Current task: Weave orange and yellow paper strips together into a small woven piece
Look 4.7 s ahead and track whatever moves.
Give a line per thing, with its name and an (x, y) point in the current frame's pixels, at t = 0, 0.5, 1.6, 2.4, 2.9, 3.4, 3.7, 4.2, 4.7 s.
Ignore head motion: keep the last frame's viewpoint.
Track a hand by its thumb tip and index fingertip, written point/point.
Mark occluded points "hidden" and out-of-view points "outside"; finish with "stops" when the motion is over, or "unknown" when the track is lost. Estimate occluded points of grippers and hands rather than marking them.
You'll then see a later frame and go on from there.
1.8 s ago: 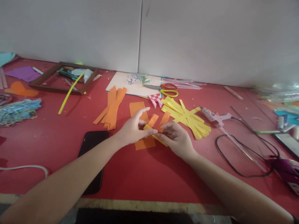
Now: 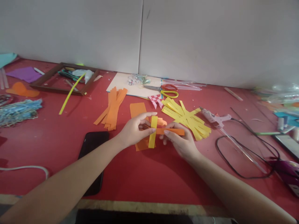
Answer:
folded yellow paper strip: (153, 132) (152, 131) (152, 132) (148, 133) (146, 134) stops
folded orange paper strip: (167, 131) (164, 131) (159, 134) (159, 134) (154, 135) stops
wide orange paper piece: (142, 127) (142, 127) (142, 127) (142, 127) (138, 122) stops
left hand: (157, 130)/(156, 114) (155, 128)/(152, 111) (155, 130)/(152, 111) (151, 130)/(146, 113) (149, 130)/(152, 122) stops
right hand: (164, 130)/(166, 131) (164, 128)/(169, 130) (159, 133)/(159, 135) (156, 137)/(157, 132) (159, 134)/(154, 130) (159, 135)/(154, 131) (161, 131)/(156, 126) (162, 131)/(157, 128) (163, 131)/(158, 133)

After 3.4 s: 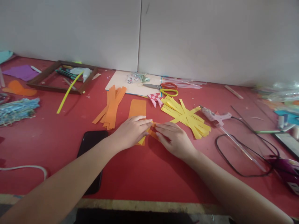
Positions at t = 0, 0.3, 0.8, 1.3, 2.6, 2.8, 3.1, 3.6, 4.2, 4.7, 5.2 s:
left hand: (148, 132)/(154, 125) (149, 131)/(153, 122) (148, 130)/(152, 122) (147, 130)/(152, 123) (148, 128)/(147, 124) (148, 128)/(147, 126) (147, 128)/(149, 124) (148, 129)/(149, 126) (147, 128)/(150, 124) (147, 127)/(148, 125) (147, 131)/(148, 124)
right hand: (159, 133)/(153, 130) (161, 130)/(155, 125) (161, 129)/(157, 127) (163, 130)/(157, 132) (156, 127)/(158, 129) (158, 126)/(159, 127) (156, 128)/(152, 127) (156, 129)/(154, 134) (157, 128)/(156, 133) (153, 132)/(150, 131) (156, 135)/(151, 138)

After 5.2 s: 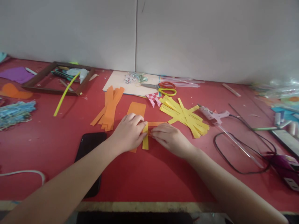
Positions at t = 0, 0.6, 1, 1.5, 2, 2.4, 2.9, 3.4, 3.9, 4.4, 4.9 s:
right hand: (155, 136)/(150, 138) (155, 137)/(151, 138) (159, 135)/(151, 137) (159, 137)/(153, 137) (157, 133)/(153, 136) (157, 132)/(152, 133) (157, 132)/(151, 131) stops

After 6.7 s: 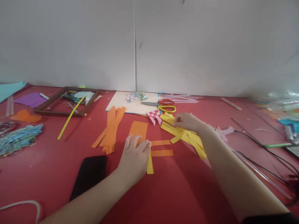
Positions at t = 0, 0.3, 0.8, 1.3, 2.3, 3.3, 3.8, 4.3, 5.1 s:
yellow paper strip: hidden hidden (178, 122) (178, 112) (224, 81) (186, 147) (198, 130) (232, 131) (164, 155)
pile of yellow paper strips: (185, 133) (185, 132) (185, 133) (187, 132) (188, 135) (187, 132) (186, 133) (190, 138) (190, 138)
left hand: (145, 150)/(151, 143) (146, 150)/(151, 143) (147, 150)/(150, 144) (146, 150)/(150, 145) (147, 150)/(150, 145) (146, 151)/(150, 144) (145, 151)/(149, 146) (154, 151)/(157, 148) (163, 162)/(165, 168)
right hand: (174, 123)/(177, 124) (174, 122)/(174, 118) (173, 121)/(175, 121) (177, 115)/(177, 115) (232, 82)/(237, 73) (185, 147)/(187, 148) (200, 135)/(202, 140) (207, 114)/(188, 117) (172, 146)/(164, 136)

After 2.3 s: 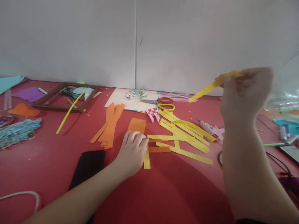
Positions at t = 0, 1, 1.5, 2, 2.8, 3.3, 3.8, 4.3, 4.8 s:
yellow paper strip: (222, 80) (182, 144) (195, 128) (227, 127) (161, 150) (153, 166) (153, 157) (152, 158) (148, 161)
left hand: (144, 146)/(148, 141) (143, 147)/(147, 140) (142, 147)/(147, 142) (151, 147)/(154, 144) (159, 156)/(161, 163) (154, 146)/(162, 165) (160, 158)/(163, 158) (156, 160)/(160, 158) (155, 151)/(158, 157)
right hand: (230, 80)/(234, 72) (181, 144)/(184, 145) (197, 132)/(198, 138) (204, 112)/(185, 114) (169, 142)/(161, 133) (152, 184)/(146, 147) (168, 147)/(163, 131) (161, 142)/(158, 138) (158, 145)/(156, 143)

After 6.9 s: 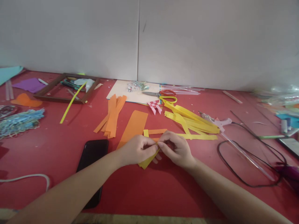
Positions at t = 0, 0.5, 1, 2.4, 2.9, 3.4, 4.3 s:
yellow paper strip: (149, 159) (150, 160) (151, 152) (145, 136) (151, 147) (158, 147) (162, 148)
left hand: (161, 147)/(159, 157) (159, 150)/(154, 155) (156, 141)/(151, 146) (148, 126)/(146, 132) (156, 133)/(155, 136) (158, 136)/(153, 136) (157, 135)/(152, 138)
right hand: (160, 142)/(160, 146) (160, 146)/(163, 151) (164, 139)/(164, 140) (182, 127)/(183, 129) (156, 141)/(156, 140) (157, 139)/(156, 141) (155, 142)/(153, 139)

